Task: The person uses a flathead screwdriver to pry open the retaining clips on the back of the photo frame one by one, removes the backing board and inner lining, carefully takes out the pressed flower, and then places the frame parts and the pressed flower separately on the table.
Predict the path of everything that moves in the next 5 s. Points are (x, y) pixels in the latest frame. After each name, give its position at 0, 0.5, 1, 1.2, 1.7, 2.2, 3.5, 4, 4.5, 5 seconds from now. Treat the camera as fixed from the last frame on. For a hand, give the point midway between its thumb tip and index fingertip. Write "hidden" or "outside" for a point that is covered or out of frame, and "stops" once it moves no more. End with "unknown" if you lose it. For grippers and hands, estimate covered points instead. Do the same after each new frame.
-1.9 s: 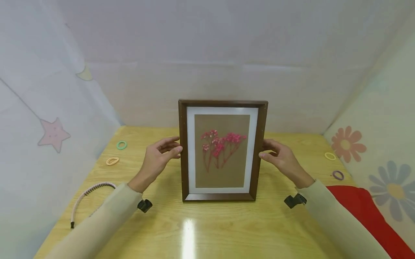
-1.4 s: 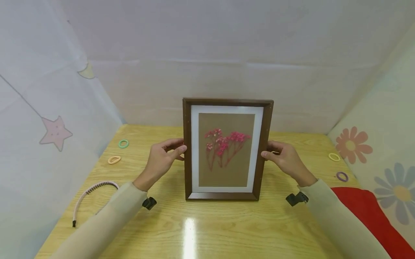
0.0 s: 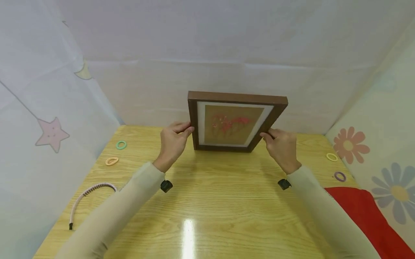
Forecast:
brown wooden photo frame: (231, 123) (236, 142) (230, 154) (228, 158) (226, 164) stops
orange-handled flathead screwdriver: hidden hidden (298, 173) (298, 173) (298, 173) (298, 173) (298, 173) (296, 171) (292, 166) (244, 156)
left hand: (188, 125) (181, 147) (190, 152) (189, 157) (189, 167) stops
right hand: (258, 137) (261, 142) (259, 152) (255, 156) (252, 166) (251, 170) (284, 158) (294, 179) (290, 174) (245, 162)

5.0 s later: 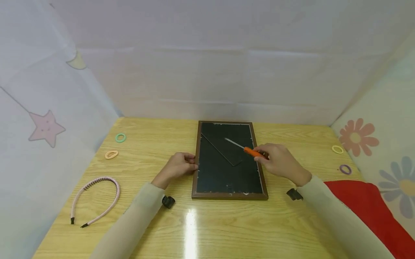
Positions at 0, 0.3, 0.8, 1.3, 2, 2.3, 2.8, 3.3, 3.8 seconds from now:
orange-handled flathead screwdriver: (248, 150) (227, 165) (225, 168) (224, 169) (222, 167) (219, 162) (209, 156) (192, 154) (198, 151)
right hand: (249, 156) (230, 167) (227, 170) (225, 171) (222, 168) (219, 163) (202, 154) (182, 155) (188, 150)

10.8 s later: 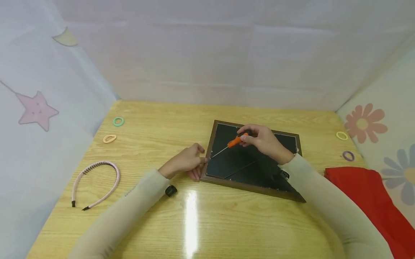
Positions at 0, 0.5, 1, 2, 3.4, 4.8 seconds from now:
brown wooden photo frame: (254, 158) (254, 158) (254, 158) (248, 163) stops
orange-handled flathead screwdriver: (232, 144) (237, 138) (240, 148) (235, 189) (224, 181) (204, 158)
left hand: (201, 155) (208, 150) (207, 161) (201, 163) (198, 170) (196, 172)
right hand: (234, 135) (239, 132) (243, 140) (243, 181) (226, 181) (195, 151)

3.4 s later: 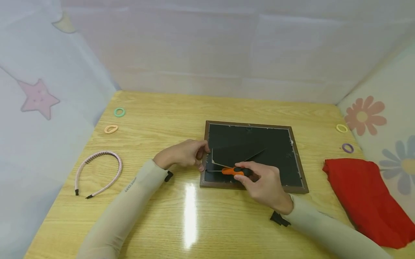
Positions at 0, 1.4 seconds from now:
orange-handled flathead screwdriver: (228, 171) (209, 148)
right hand: (230, 172) (199, 141)

